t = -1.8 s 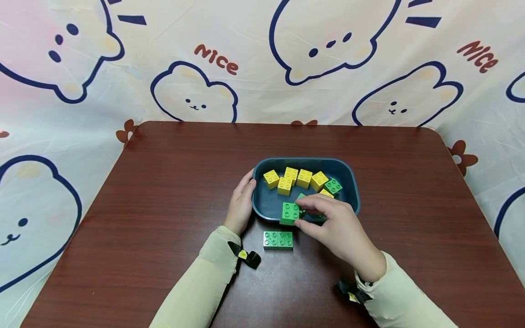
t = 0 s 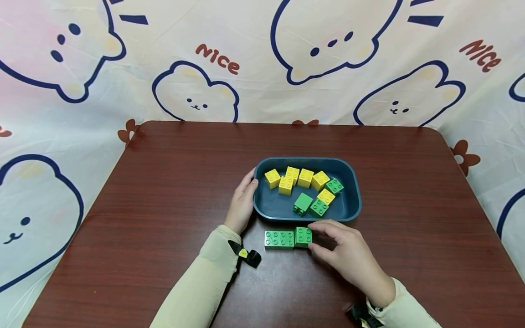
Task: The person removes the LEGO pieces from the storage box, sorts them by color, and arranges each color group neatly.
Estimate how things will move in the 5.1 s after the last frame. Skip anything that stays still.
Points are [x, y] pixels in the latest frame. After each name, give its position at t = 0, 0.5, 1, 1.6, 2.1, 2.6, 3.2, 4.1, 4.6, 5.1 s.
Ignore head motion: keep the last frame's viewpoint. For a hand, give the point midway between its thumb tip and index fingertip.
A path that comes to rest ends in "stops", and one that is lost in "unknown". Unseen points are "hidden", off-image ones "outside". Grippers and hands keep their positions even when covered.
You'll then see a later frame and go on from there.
right hand: [303, 237] [301, 239] [300, 241] [300, 241] [307, 235] [312, 217] [299, 201] [287, 197] [286, 199] [287, 194]

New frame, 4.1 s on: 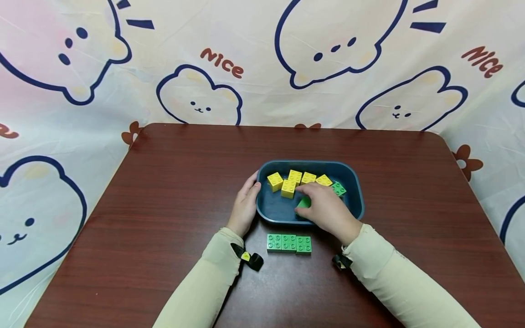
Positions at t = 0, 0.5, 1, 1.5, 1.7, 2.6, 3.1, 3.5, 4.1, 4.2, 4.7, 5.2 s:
green square LEGO brick: [304, 205] [303, 205] [301, 204] [300, 205] [305, 206] [316, 226] [320, 243] [320, 247] [321, 250] [321, 249] [320, 247] [319, 244]
right hand: [289, 200] [289, 202] [289, 196] [294, 197] [299, 198] [312, 219] [317, 235] [316, 239] [317, 240] [318, 239] stops

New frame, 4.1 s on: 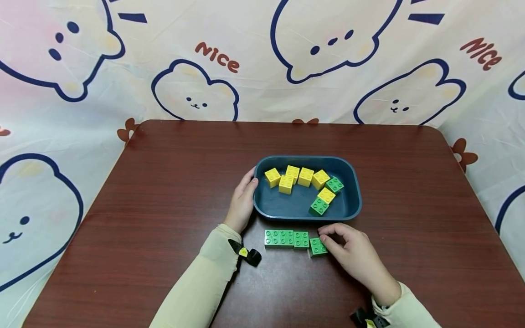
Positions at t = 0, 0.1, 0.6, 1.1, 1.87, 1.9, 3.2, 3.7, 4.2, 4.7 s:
right hand: [315, 235] [316, 235] [316, 233] [314, 231] [317, 232] [317, 232] [324, 189] [325, 186] [327, 181] [321, 183]

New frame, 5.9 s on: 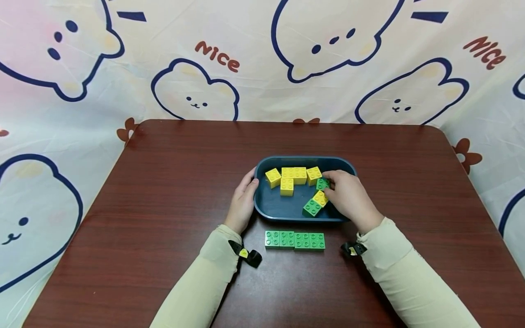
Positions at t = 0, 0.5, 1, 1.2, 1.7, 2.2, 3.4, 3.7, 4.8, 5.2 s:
green square LEGO brick: [322, 184] [322, 184] [326, 185] [328, 185] [334, 196] [341, 221] [334, 240] stops
right hand: [318, 181] [317, 182] [322, 182] [325, 183] [332, 196] [339, 220] [330, 240] [328, 241] [326, 221] [315, 212]

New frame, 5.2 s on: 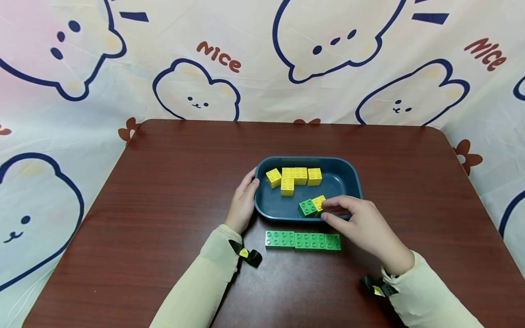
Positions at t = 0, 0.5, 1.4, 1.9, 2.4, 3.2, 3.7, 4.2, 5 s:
green square LEGO brick: [308, 208] [308, 208] [308, 208] [306, 207] [305, 206] [308, 202] [313, 204] [318, 212] [332, 225]
yellow square LEGO brick: [319, 202] [318, 200] [317, 190] stops
right hand: [316, 212] [311, 212] [307, 206] [303, 205] [300, 205] [304, 201] [309, 203] [315, 211] [329, 225]

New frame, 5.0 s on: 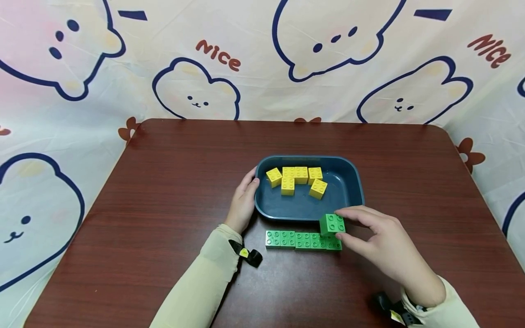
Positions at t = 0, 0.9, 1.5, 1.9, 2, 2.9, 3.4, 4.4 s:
green square LEGO brick: [332, 225] [350, 236] [354, 238] [352, 240] [352, 240] [350, 241] stops
right hand: [330, 225] [348, 235] [351, 238] [349, 239] [348, 239] [345, 241] stops

